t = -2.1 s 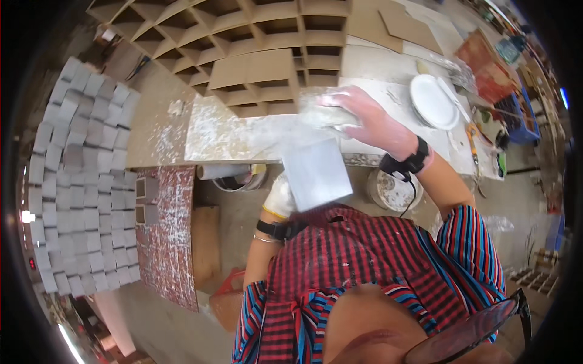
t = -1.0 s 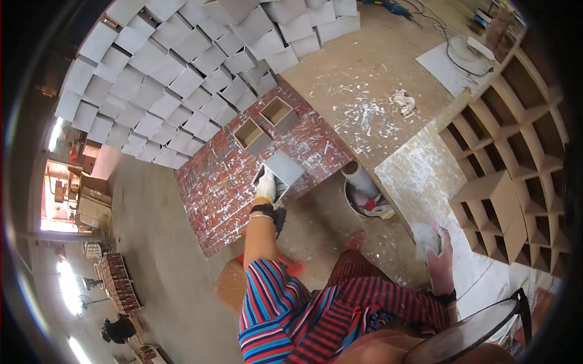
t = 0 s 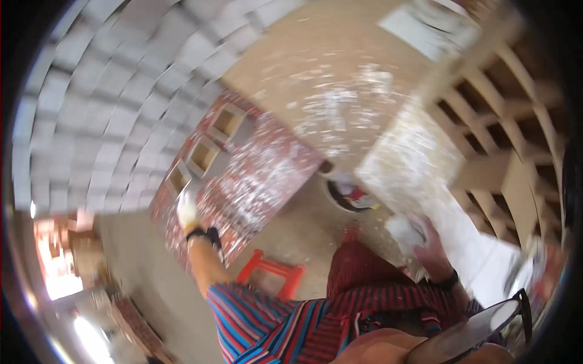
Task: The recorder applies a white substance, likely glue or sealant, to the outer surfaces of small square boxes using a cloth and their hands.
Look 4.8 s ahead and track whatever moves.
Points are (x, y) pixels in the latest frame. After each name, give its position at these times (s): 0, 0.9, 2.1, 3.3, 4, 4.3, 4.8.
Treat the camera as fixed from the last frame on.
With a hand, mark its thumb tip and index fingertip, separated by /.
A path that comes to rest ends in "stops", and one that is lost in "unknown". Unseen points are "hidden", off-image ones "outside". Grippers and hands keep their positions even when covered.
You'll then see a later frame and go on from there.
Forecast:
brown square box: (474, 185) (492, 165) (479, 250) stops
white-soaked cloth: (405, 233) (479, 267) (492, 248) (478, 271) (499, 237) (498, 248) (488, 273)
left hand: (188, 193)/(186, 187) (478, 157)/(470, 147) (478, 236)/(475, 227) stops
right hand: (412, 243)/(409, 216) (477, 275)/(488, 259) (488, 256)/(494, 246) (474, 279)/(481, 267) (498, 243)/(502, 232) (496, 254)/(503, 243) (484, 280)/(492, 270)

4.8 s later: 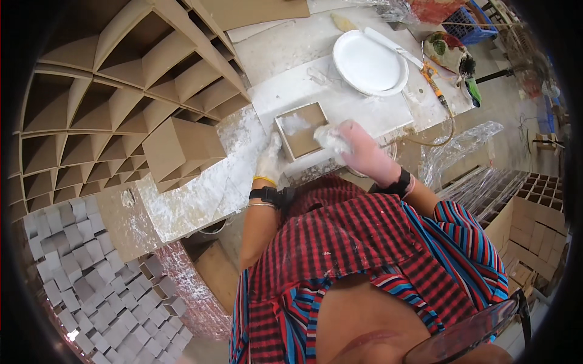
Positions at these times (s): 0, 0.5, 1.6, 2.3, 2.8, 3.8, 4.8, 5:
white-soaked cloth: (331, 140) (320, 132) (291, 120) (302, 143) (302, 148) (328, 130) (319, 108) (316, 108)
right hand: (338, 149)/(330, 131) (331, 142)/(318, 127) (296, 122)/(291, 108) (316, 142)/(292, 140) (316, 148)/(293, 149) (343, 134)/(339, 133) (331, 106)/(328, 102) (325, 107)/(321, 104)

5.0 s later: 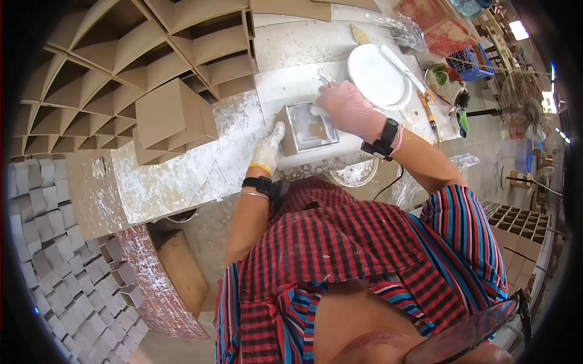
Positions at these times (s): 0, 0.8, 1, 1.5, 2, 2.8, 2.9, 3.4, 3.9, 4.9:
brown square box: (309, 127) (307, 126) (301, 130) (300, 131) (303, 129) (302, 128) (302, 128) (302, 129) (302, 130) (296, 129)
white-soaked cloth: (320, 108) (313, 108) (292, 106) (295, 115) (309, 118) (313, 119) (306, 140) (319, 111) (319, 119) (297, 140)
right hand: (329, 109)/(325, 105) (322, 113)/(321, 104) (298, 114)/(295, 100) (303, 113)/(292, 100) (317, 122)/(302, 105) (324, 127)/(306, 114) (315, 143)/(297, 134) (326, 118)/(317, 107) (331, 126)/(329, 120) (309, 144)/(291, 129)

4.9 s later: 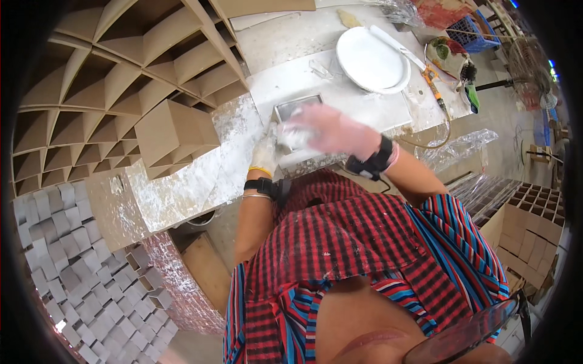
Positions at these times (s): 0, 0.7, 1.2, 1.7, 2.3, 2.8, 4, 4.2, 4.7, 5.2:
brown square box: (300, 123) (301, 122) (297, 115) (301, 126) (301, 128) (296, 127) (290, 127) (289, 126) (294, 113) (293, 119)
white-soaked cloth: (294, 136) (320, 97) (353, 95) (331, 115) (330, 118) (326, 139) (318, 112) (319, 108) (361, 104) (298, 90)
left hand: (274, 126)/(276, 118) (275, 120)/(280, 114) (283, 103)/(276, 88) (286, 115)/(276, 107) (289, 116)/(279, 106) (284, 115)/(278, 108) (262, 120)/(260, 116) (260, 121)/(259, 118) (303, 126)/(294, 96) (305, 141)/(275, 109)
right hand: (307, 139)/(287, 126) (328, 99)/(321, 83) (359, 100)/(357, 78) (339, 122)/(331, 106) (337, 124)/(331, 119) (336, 142)/(327, 136) (326, 119)/(320, 110) (327, 114)/(321, 102) (365, 103)/(359, 92) (305, 101)/(299, 82)

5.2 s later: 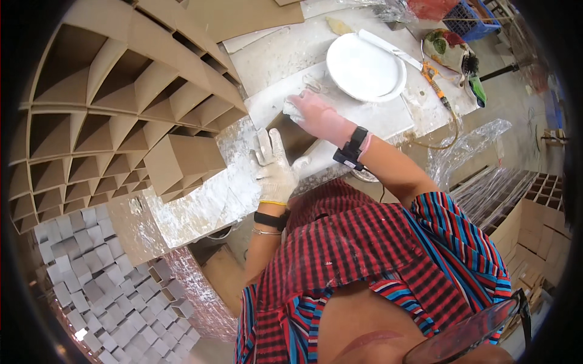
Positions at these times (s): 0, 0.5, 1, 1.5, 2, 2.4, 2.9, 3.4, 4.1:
brown square box: (291, 137) (291, 134) (297, 126) (295, 130) (294, 131) (296, 132) (291, 134) (284, 135) (261, 156)
white-soaked cloth: (293, 108) (312, 123) (292, 158) (268, 132) (261, 117) (277, 97) (296, 115) (316, 114) (316, 124)
left hand: (305, 158)/(273, 130) (302, 165)/(267, 133) (303, 161)/(279, 144) (304, 157)/(279, 139) (297, 148)/(275, 139) (295, 150)/(273, 141) (290, 153)/(266, 141) (288, 127)/(283, 122) (256, 159)/(262, 153)
right hand: (301, 119)/(294, 100) (321, 128)/(311, 107) (305, 165)/(286, 151) (274, 134)/(263, 122) (269, 123)/(257, 119) (281, 96)/(271, 91) (304, 117)/(291, 103) (319, 110)/(315, 95) (316, 112)/(306, 106)

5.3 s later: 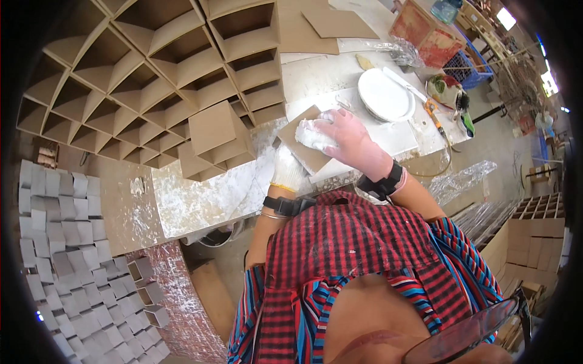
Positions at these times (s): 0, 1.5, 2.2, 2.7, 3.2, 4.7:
brown square box: (309, 140) (325, 134) (337, 144) (324, 145) (330, 149) (317, 123)
white-soaked cloth: (314, 134) (332, 116) (318, 116) (342, 99) (339, 89) (323, 129)
left hand: (295, 129)/(309, 121) (304, 116)/(321, 116) (322, 123)/(330, 120) (304, 129)/(319, 129) (311, 131)/(320, 128) (302, 122)/(323, 115)
right hand: (325, 147)/(312, 125) (337, 133)/(326, 112) (329, 132)/(309, 124) (348, 122)/(334, 114) (342, 101)/(327, 83) (330, 145)/(316, 131)

